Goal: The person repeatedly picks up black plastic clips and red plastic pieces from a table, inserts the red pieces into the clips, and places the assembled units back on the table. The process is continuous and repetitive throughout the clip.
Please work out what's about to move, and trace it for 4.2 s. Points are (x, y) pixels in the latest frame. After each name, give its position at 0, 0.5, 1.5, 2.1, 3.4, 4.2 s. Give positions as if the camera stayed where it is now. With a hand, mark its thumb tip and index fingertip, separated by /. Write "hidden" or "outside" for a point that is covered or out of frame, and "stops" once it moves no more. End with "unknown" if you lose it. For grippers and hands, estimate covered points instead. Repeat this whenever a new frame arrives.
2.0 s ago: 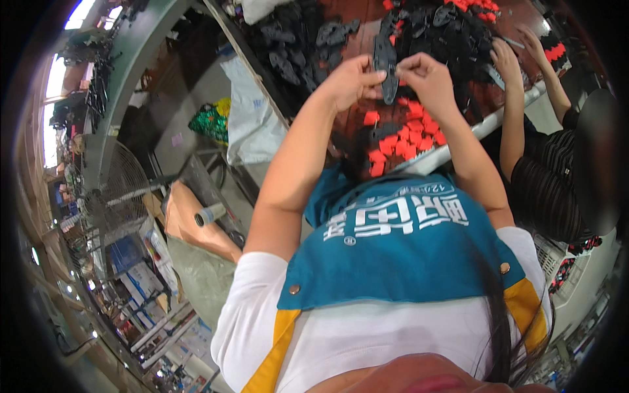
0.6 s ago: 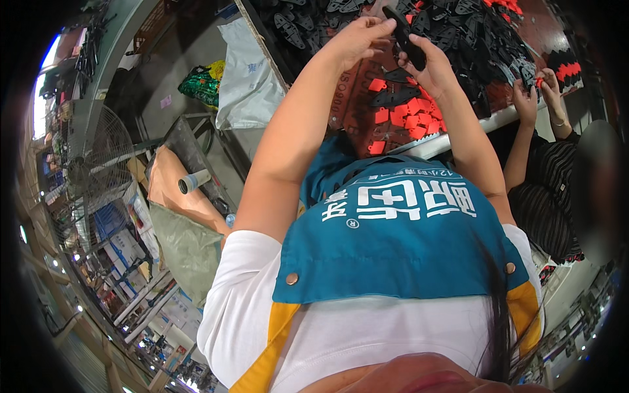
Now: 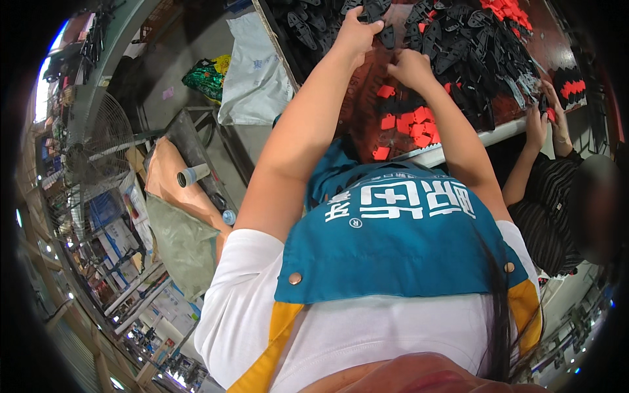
black plastic clip: (395, 67) (407, 46) (408, 48) (410, 52) (406, 44) (410, 47)
left hand: (380, 21)/(381, 13) (412, 44)/(407, 34) (412, 42)/(406, 42) (414, 47)/(411, 47) (409, 35)/(408, 43) (405, 49)/(407, 41)
right hand: (390, 66)/(395, 62) (425, 39)/(421, 43) (425, 40)/(420, 43) (428, 44)/(427, 51) (414, 45)/(415, 42) (420, 47)/(420, 49)

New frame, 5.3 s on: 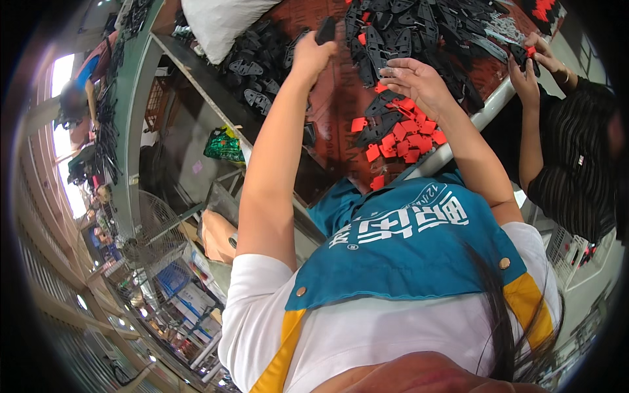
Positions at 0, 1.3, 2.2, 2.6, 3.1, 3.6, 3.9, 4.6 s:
black plastic clip: (324, 32) (338, 95) (374, 56) (374, 56) hidden hidden hidden hidden
black plastic clip: hidden hidden (300, 43) (300, 41) (336, 75) (349, 86) (365, 80) (352, 62)
left hand: (332, 47)/(328, 42) (314, 71)/(340, 78) (304, 55)/(291, 48) (306, 47)/(294, 45) (336, 89)/(335, 80) (350, 105)/(350, 91) (349, 96)/(346, 87) (325, 73)/(309, 70)
right hand: (396, 69)/(388, 64) (353, 93)/(354, 92) (403, 37)/(401, 32) (397, 75)/(388, 67) (359, 79)/(355, 74) (364, 89)/(365, 91) (372, 69)/(378, 77) (383, 78)/(383, 74)

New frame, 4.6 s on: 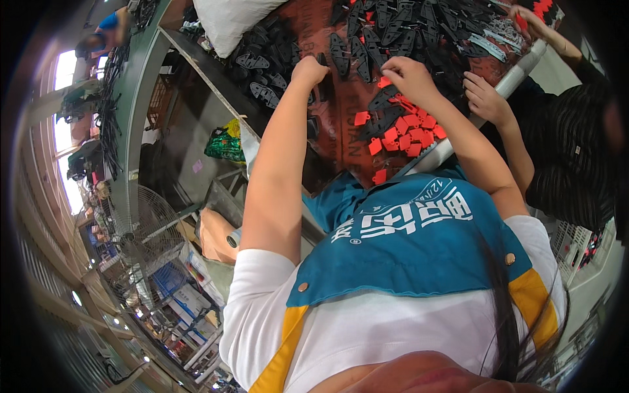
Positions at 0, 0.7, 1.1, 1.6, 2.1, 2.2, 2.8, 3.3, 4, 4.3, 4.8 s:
black plastic clip: (321, 76) (353, 85) (355, 83) (355, 85) (348, 81) (351, 78) (364, 88) (359, 77) (351, 71) (352, 71) hidden
left hand: (330, 71)/(315, 67) (359, 78)/(353, 75) (367, 78)/(363, 70) (369, 80)/(362, 72) (363, 74)/(354, 68) (367, 76)/(355, 69) (348, 61)/(356, 63) (353, 62)/(356, 60) (341, 59)/(345, 54) (348, 58)/(347, 52) (310, 64)/(292, 62)
right hand: (386, 74)/(387, 71) (370, 77)/(370, 78) (373, 70)/(373, 72) (375, 67)/(383, 86) (380, 67)/(377, 72) (378, 65)/(376, 69) (372, 70)/(373, 68) (369, 61)/(371, 61) (362, 56)/(361, 55) (363, 56)/(365, 55) (409, 48)/(411, 48)

